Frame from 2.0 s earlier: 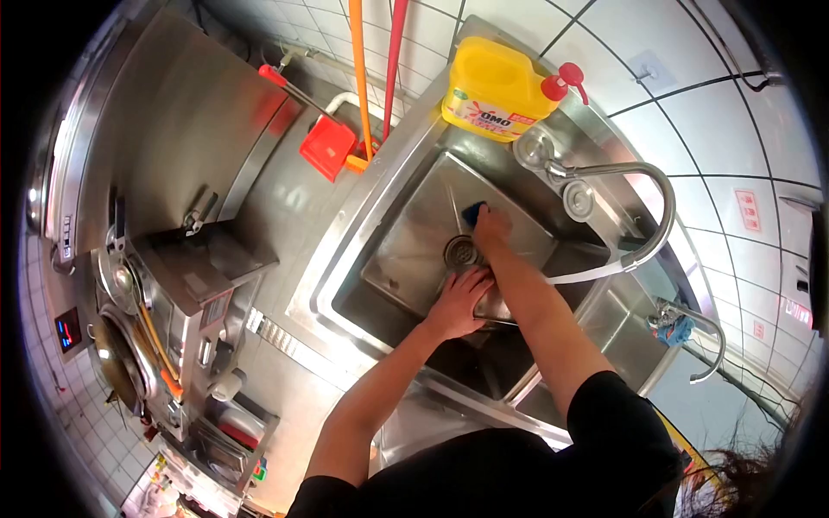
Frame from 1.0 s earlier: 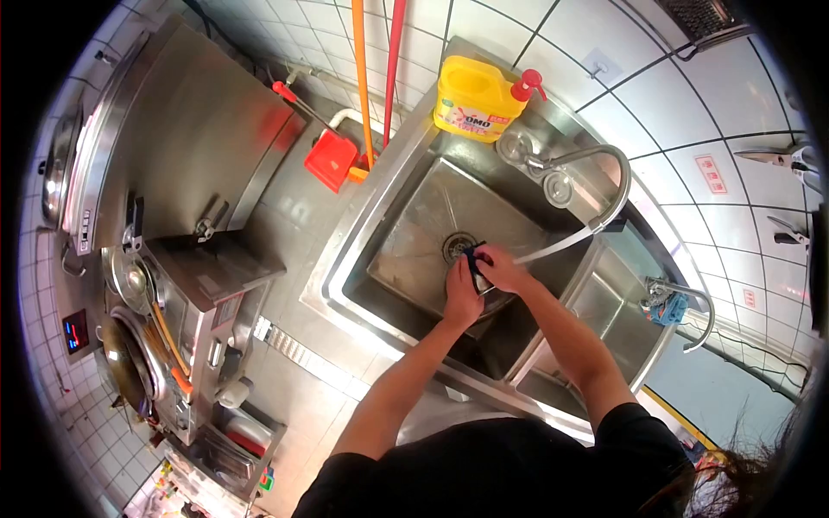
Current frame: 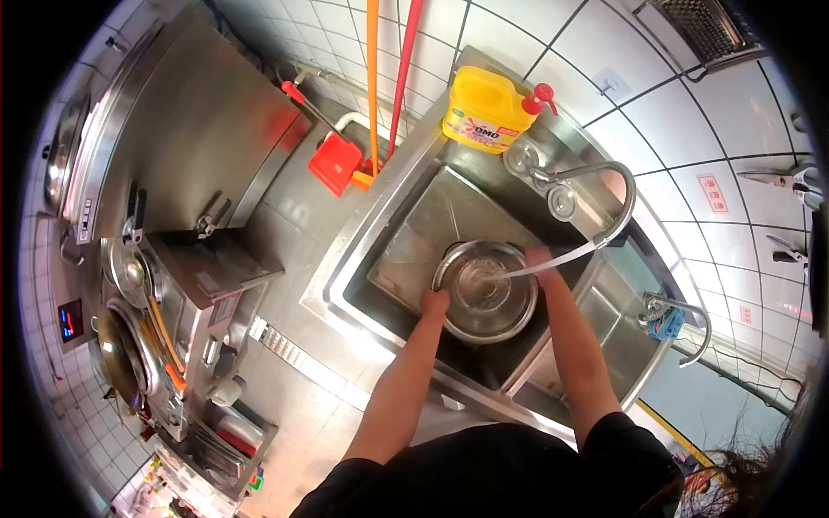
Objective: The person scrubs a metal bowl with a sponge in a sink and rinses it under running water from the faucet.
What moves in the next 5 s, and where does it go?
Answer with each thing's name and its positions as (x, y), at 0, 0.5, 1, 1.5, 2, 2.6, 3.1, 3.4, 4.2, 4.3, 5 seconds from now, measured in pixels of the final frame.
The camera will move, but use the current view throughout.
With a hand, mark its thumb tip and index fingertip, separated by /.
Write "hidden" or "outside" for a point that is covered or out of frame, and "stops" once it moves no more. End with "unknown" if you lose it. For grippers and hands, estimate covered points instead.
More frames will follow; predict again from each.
stainless steel bowl: (484, 291) (482, 264) (497, 280) (513, 279) (473, 255) (458, 279) (459, 283) (470, 296) stops
blue sponge: (502, 262) (540, 264) (523, 229) (527, 262) (529, 286) (544, 224) (528, 174) (532, 169) (531, 168) (542, 143) (550, 140)
left hand: (448, 289)/(441, 287) (466, 288)/(474, 289) (474, 303)/(477, 293) (486, 277)/(488, 269) (435, 280)/(433, 282) (408, 301)/(408, 278) (423, 286)/(425, 260) (438, 278)/(439, 259) (545, 69)/(545, 48) (554, 66)/(547, 62) (546, 92)/(538, 94)
right hand: (522, 252)/(520, 251) (534, 279)/(545, 263) (531, 251)/(531, 233) (522, 265)/(505, 267) (541, 268)/(531, 263) (530, 211)/(529, 231) (516, 171)/(543, 160) (517, 162)/(544, 153) (569, 163)/(544, 154) (581, 141)/(551, 126) (582, 140)/(563, 128)

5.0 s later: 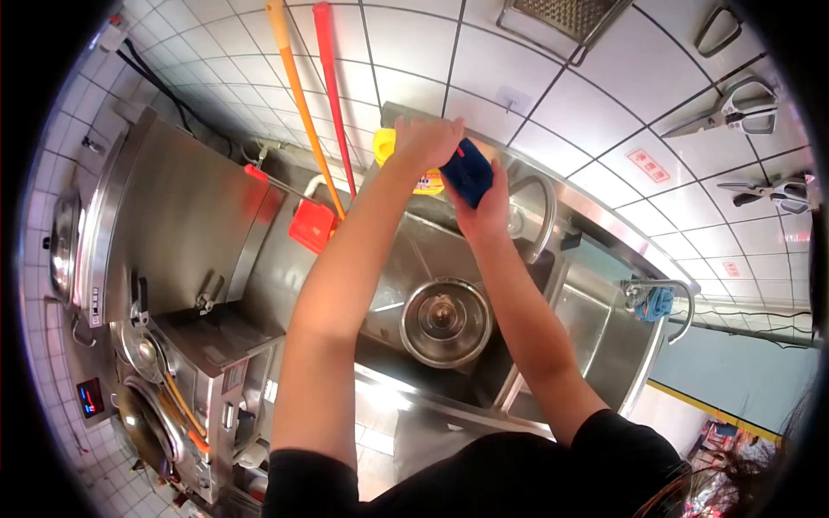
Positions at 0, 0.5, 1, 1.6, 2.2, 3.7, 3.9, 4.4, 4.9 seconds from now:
stainless steel bowl: (446, 322) (446, 322) (443, 328) (450, 340) (471, 396) (493, 395) (487, 400) (455, 368) (433, 380)
blue sponge: (466, 172) (469, 268) (542, 377) (565, 384) (560, 395) (570, 373) (596, 396) (587, 454) (530, 296)
left hand: (453, 129)/(450, 131) (400, 258)/(388, 258) (441, 324)/(442, 317) (413, 372)/(418, 375) (416, 408)/(417, 414) (419, 375)/(415, 382) (435, 375)/(435, 355) (432, 384)/(458, 373) (407, 388)/(442, 375)
right hand: (495, 162)/(476, 157) (473, 264)/(472, 254) (543, 376)/(544, 368) (565, 384)/(565, 376) (552, 408)/(573, 378) (586, 376)/(564, 360) (627, 386)/(605, 374) (601, 449)/(607, 428) (547, 302)/(528, 278)

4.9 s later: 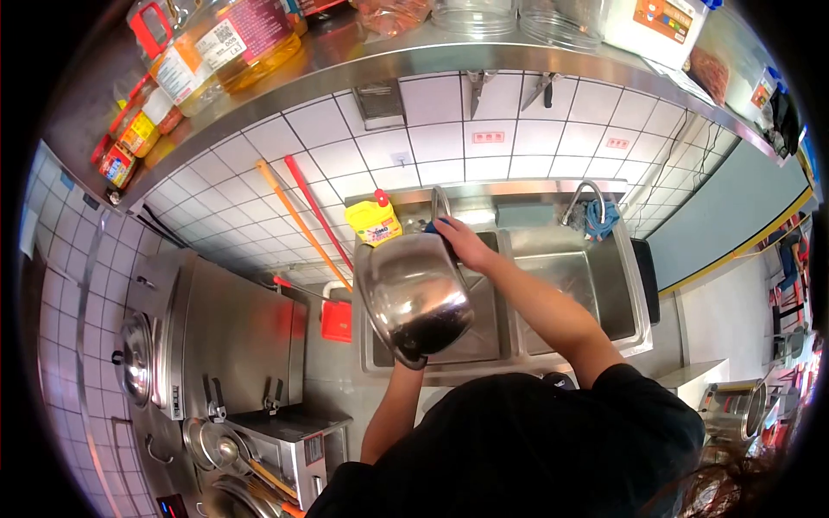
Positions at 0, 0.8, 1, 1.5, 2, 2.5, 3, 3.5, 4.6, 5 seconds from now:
stainless steel bowl: (413, 297) (449, 307) (451, 308) (458, 297) (450, 290) (444, 271) (479, 284) (450, 293) (392, 299) (424, 303)
blue sponge: (433, 228) (425, 238) (443, 242) (472, 262) (442, 227) (504, 285) (533, 257) (502, 258) (450, 315) hidden
left hand: (403, 309)/(419, 295) (431, 303)/(439, 299) (434, 303)/(435, 299) (440, 296)/(441, 287) (433, 298)/(432, 294) (426, 295)/(414, 288) (434, 302)/(420, 286) (438, 327)/(439, 319) (384, 342)/(374, 339) (407, 357)/(377, 343)
right hand: (437, 223)/(431, 224) (438, 235)/(431, 227) (449, 240)/(444, 234) (470, 260)/(461, 248) (436, 219)/(427, 236) (514, 268)/(493, 276) (525, 265)/(533, 256) (485, 270)/(495, 256) (436, 293)/(422, 297) (451, 263)/(449, 251)

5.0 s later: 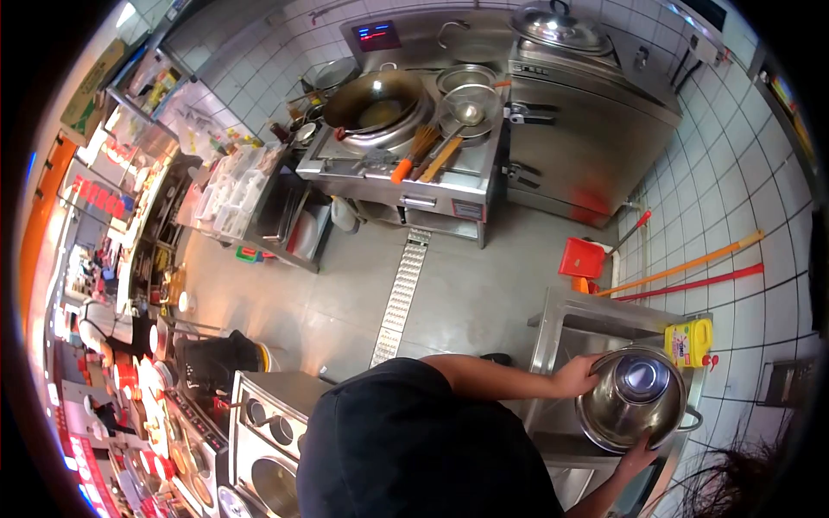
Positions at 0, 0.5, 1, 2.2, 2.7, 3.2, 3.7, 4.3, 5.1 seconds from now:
stainless steel bowl: (631, 400) (640, 400) (623, 400) (620, 403) (626, 401) (646, 411) (631, 406) (654, 406) (647, 416)
blue sponge: hidden hidden hidden (568, 425) (625, 448) (642, 404) (653, 411) (658, 400) hidden
left hand: (595, 378)/(616, 350) (640, 333)/(647, 350) (634, 345)/(641, 372) (620, 364)/(625, 382) (622, 355)/(618, 368) (643, 382)/(625, 387) (644, 385)/(630, 380) (654, 380)/(646, 377) (663, 395)/(650, 382)
right hand: (649, 429)/(656, 427) (673, 420)/(677, 422) (631, 422)/(626, 421) (580, 417)/(573, 418) (634, 455)/(632, 450) (628, 418)/(642, 410) (650, 409)/(650, 414) (636, 414)/(661, 403) (633, 418)/(629, 412)

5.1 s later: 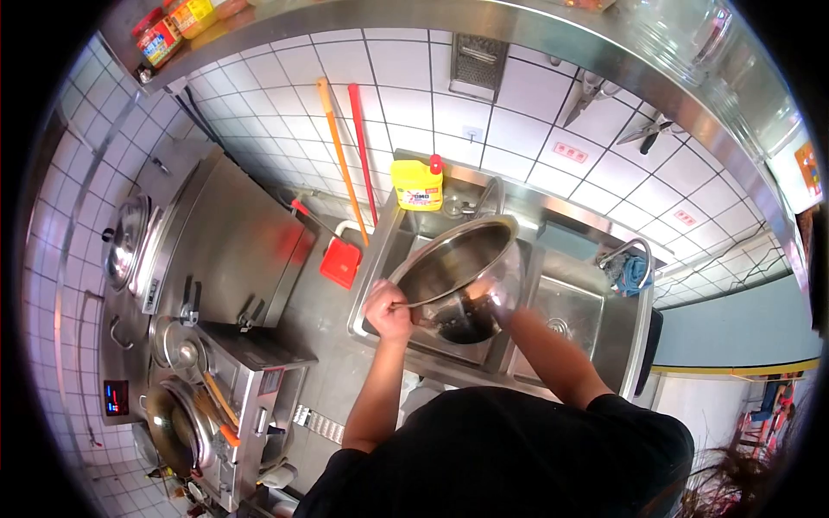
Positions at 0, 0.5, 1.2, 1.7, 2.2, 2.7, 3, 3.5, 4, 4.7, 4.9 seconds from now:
stainless steel bowl: (460, 280) (468, 310) (427, 277) (451, 274) (451, 291) (441, 308) (435, 311) (435, 285) (452, 281) (449, 278) (457, 283)
blue sponge: hidden hidden (482, 311) (480, 292) (478, 271) (476, 248) (436, 216) (424, 304) (448, 245) (460, 321) (412, 279)
left hand: (410, 299)/(402, 301) (422, 297)/(429, 292) (417, 302)/(410, 295) (416, 308)/(410, 298) (375, 286)/(413, 278) (409, 331)/(407, 319) (410, 334)/(411, 326) (412, 323)/(408, 320) (416, 318)/(409, 300) (410, 308)/(406, 293) (417, 315)/(416, 302)
right hand: (473, 276)/(462, 284) (480, 297)/(469, 305) (490, 290)/(476, 294) (503, 262)/(510, 244) (493, 260)/(502, 247) (455, 264)/(467, 256) (431, 249)/(447, 241) (408, 302)/(426, 294) (442, 241)/(451, 241) (446, 310)/(448, 306) (421, 284)/(418, 272)

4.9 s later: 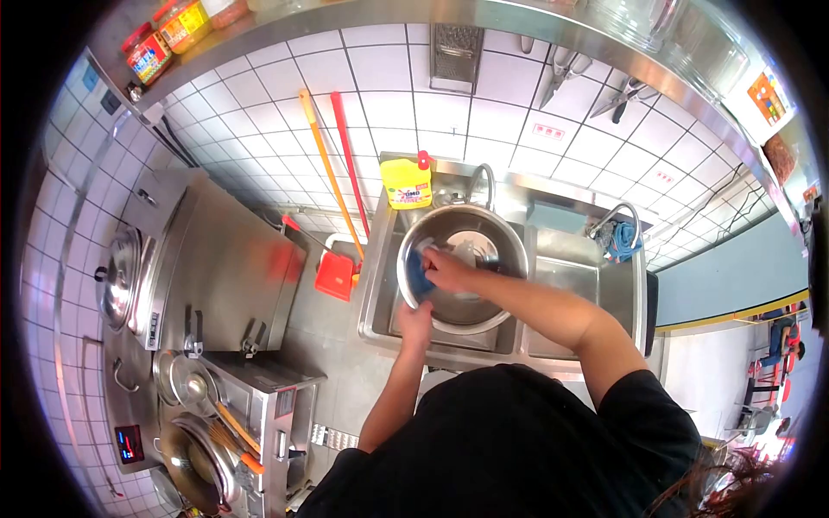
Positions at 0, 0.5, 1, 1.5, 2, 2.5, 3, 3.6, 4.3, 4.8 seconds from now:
stainless steel bowl: (462, 268) (462, 273) (461, 261) (478, 264) (465, 269) (478, 264) (480, 267) (479, 255) (481, 263) (450, 256)
blue sponge: (418, 271) (426, 258) (490, 265) (450, 294) (493, 247) (434, 266) (456, 301) (453, 271) (457, 310) (514, 252)
left hand: (428, 305)/(426, 292) (426, 304)/(424, 291) (424, 294)/(423, 284) (435, 290)/(437, 283) (422, 293)/(423, 285) (436, 292)/(435, 281) (433, 290)/(431, 277) (440, 287)/(438, 271) (434, 285)/(434, 274) (421, 282)/(418, 269)
right hand: (428, 274)/(423, 263) (447, 266)/(441, 261) (475, 294)/(474, 282) (432, 280)/(441, 268) (509, 281)/(508, 267) (432, 252)/(440, 251) (437, 281)/(437, 283) (448, 239)/(447, 252) (443, 293)/(443, 289) (512, 226)/(506, 206)

